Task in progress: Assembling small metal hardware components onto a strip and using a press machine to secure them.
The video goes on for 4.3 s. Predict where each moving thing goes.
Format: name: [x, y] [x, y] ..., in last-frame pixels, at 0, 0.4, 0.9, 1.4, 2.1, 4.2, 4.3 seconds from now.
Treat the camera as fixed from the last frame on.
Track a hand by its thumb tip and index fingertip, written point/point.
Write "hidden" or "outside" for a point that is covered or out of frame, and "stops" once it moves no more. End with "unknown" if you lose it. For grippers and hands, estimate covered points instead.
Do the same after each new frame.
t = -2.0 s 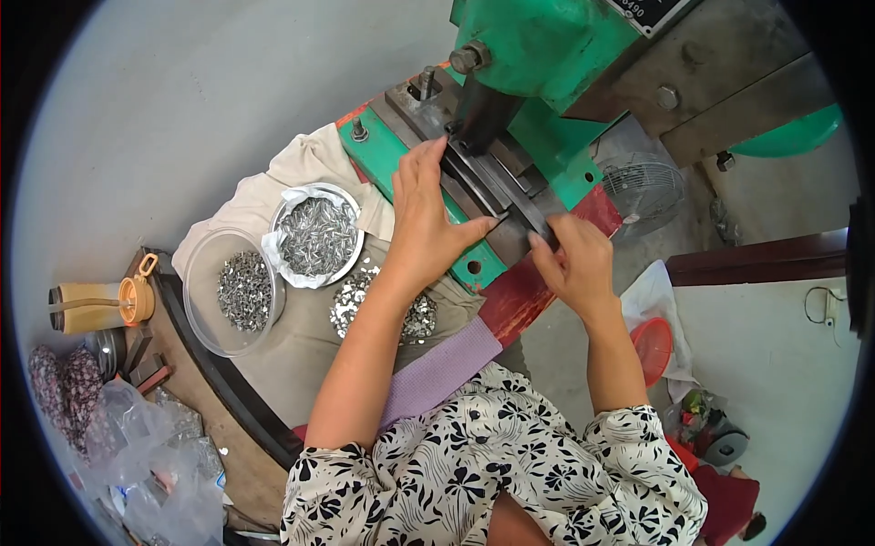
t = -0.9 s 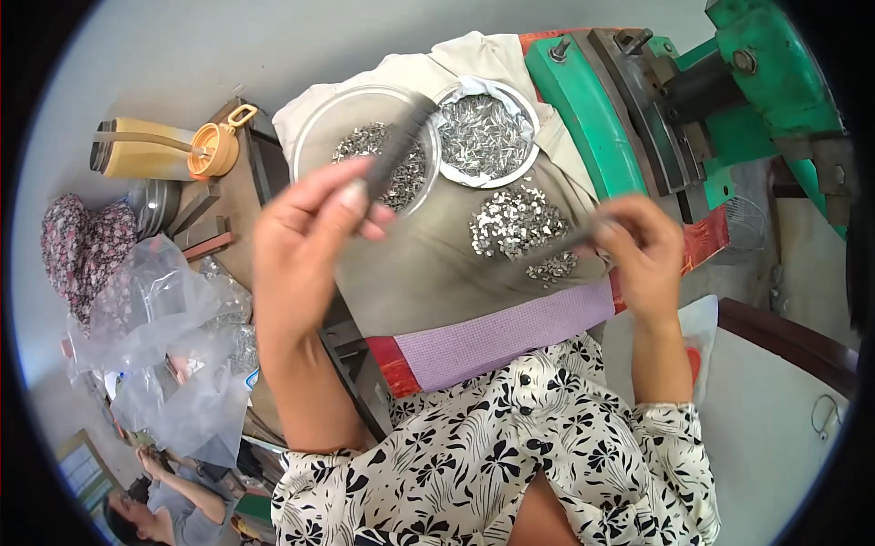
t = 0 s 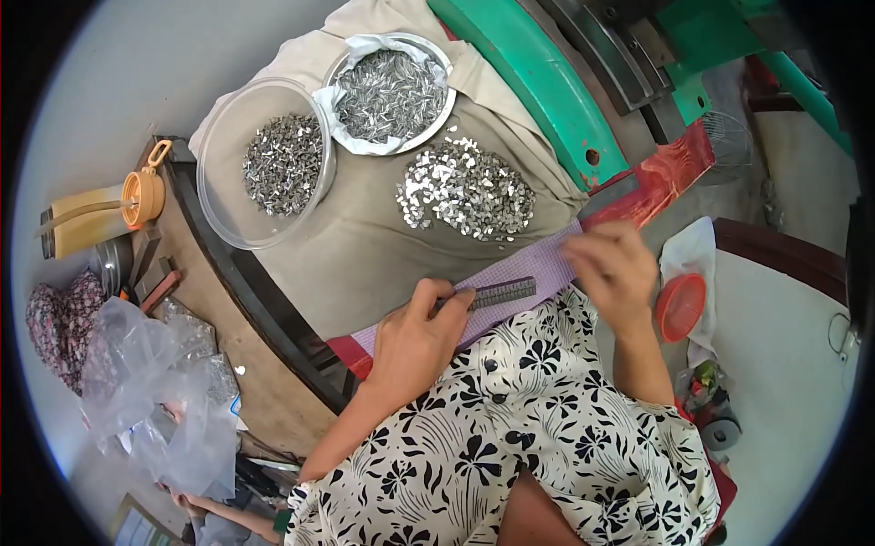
left hand: [460, 318]/[466, 296] [480, 310]/[478, 290] [481, 306]/[477, 285] [482, 308]/[479, 285] [422, 237]/[419, 225] [453, 310]/[446, 301] [458, 311]/[451, 301]
right hand: [573, 248]/[572, 235] [513, 249]/[513, 234] [502, 243]/[501, 232] [488, 235]/[494, 226] [504, 258]/[509, 246] [463, 250]/[457, 239] [465, 250]/[458, 239]

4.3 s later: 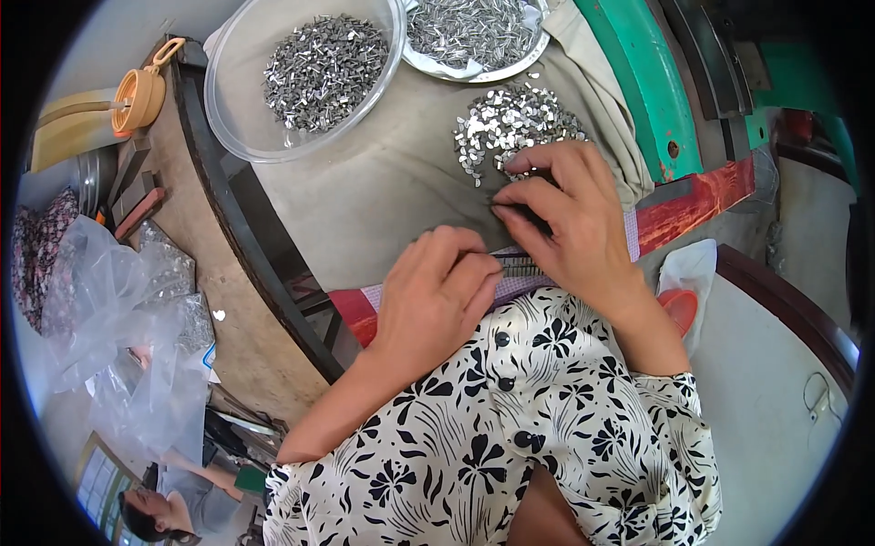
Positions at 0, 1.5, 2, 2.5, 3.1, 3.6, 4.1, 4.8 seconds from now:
slotted metal jig strip: [514, 266] [534, 263] [539, 264] [529, 265] [526, 266] [516, 274] stops
left hand: [490, 281]/[486, 268] [449, 246]/[449, 234] [464, 255]/[457, 244] [489, 274]/[489, 264] [491, 283]/[490, 265] [467, 295]/[465, 269] [434, 182]/[431, 170] [451, 271]/[448, 260]
right hand: [512, 213]/[511, 199] [531, 250]/[540, 237] [515, 281]/[518, 272] [493, 180]/[493, 165] [547, 229]/[550, 220] [485, 174]/[482, 160] [528, 272]/[533, 262] [481, 165]/[472, 156]

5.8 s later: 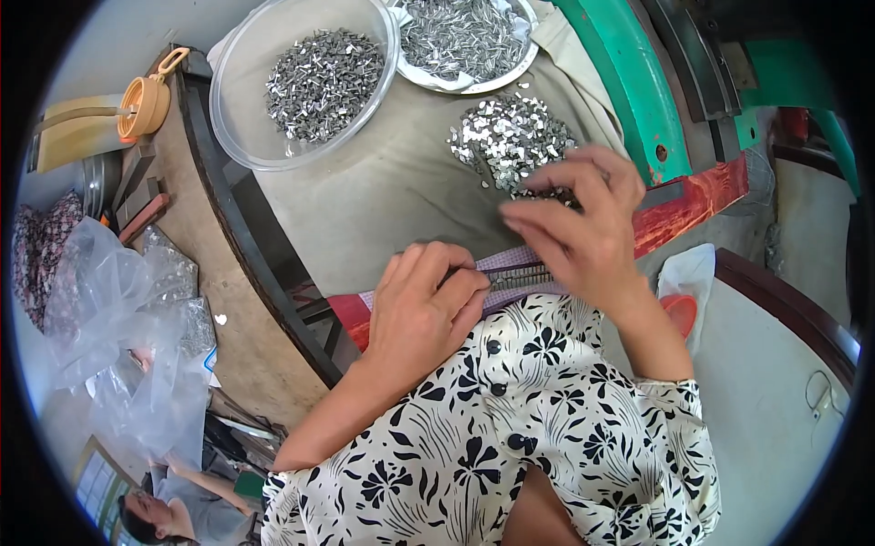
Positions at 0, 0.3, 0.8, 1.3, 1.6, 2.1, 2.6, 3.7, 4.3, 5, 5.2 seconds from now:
right hand: [521, 225]/[513, 210] [506, 189]/[502, 183] [506, 196]/[500, 187] [500, 206]/[501, 196] [530, 249]/[536, 243] [521, 293]/[512, 285] [532, 234]/[531, 227] [501, 283]/[505, 277] [527, 218]/[527, 211] [540, 235]/[542, 223] [521, 211]/[520, 201]

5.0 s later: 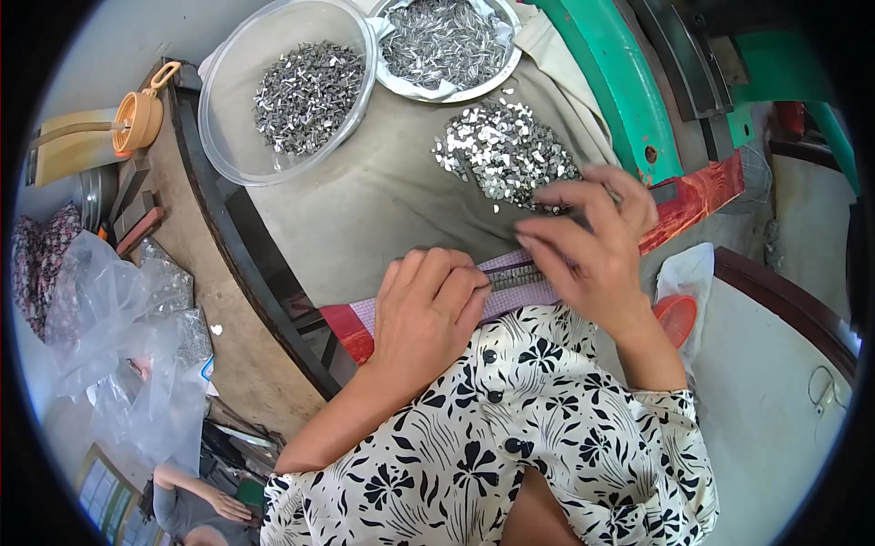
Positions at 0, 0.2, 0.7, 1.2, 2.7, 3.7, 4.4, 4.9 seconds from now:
left hand: [476, 295]/[477, 282] [479, 296]/[477, 280] [487, 296]/[490, 279] [484, 296]/[487, 282] [483, 296]/[489, 282] [485, 300]/[483, 276] [489, 296]/[491, 275] [459, 266]/[456, 249]
right hand: [529, 242]/[530, 230] [509, 219]/[508, 209] [530, 252]/[542, 243] [535, 220]/[531, 208] [523, 282]/[522, 274] [502, 207]/[510, 200] [509, 211]/[507, 199] [539, 225]/[532, 213]

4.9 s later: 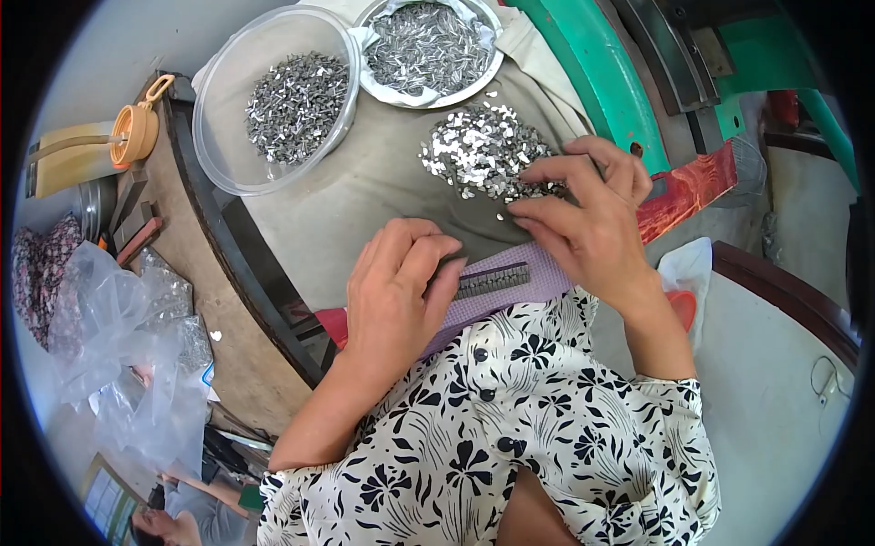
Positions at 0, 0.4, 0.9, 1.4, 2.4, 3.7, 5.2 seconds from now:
left hand: [452, 267]/[447, 250] [462, 290]/[459, 276] [495, 290]/[499, 278] [494, 296]/[490, 279] [494, 292]/[493, 279] [476, 297]/[478, 283] [439, 316]/[443, 293]
right hand: [529, 225]/[521, 212] [526, 222]/[517, 216] [538, 285]/[537, 275] [545, 295]/[543, 278] [547, 289]/[541, 276] [539, 290]/[529, 279] [507, 295]/[503, 289]

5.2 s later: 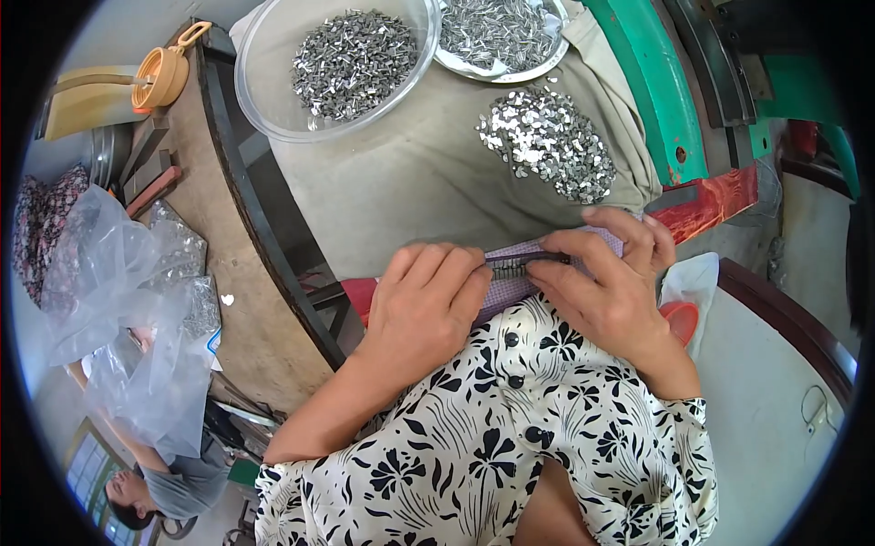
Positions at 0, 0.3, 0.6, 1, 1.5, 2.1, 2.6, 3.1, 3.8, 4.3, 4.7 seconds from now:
slotted metal jig strip: [509, 268] [504, 268] [499, 271] [513, 266] [502, 240] [492, 238] [509, 239] stops
pinch of small metal pins: hidden hidden hidden hidden hidden hidden hidden hidden [468, 45] [491, 3] outside
left hand: [472, 297]/[479, 273] [472, 287]/[477, 267] [470, 292]/[469, 268] [459, 294]/[457, 265] [445, 268]/[446, 238] [464, 267]/[457, 227] [462, 259]/[451, 218] [469, 242]/[461, 199] [513, 212]/[512, 175] [478, 31]/outside outside
right hand: [540, 281]/[539, 274] [524, 280]/[520, 275] [524, 281]/[524, 275] [565, 283]/[574, 257] [552, 252]/[556, 228] [506, 250]/[503, 234] [528, 85]/[520, 55] [475, 50]/[466, 34] [482, 57]/[482, 48] [488, 8]/[489, 11] outside

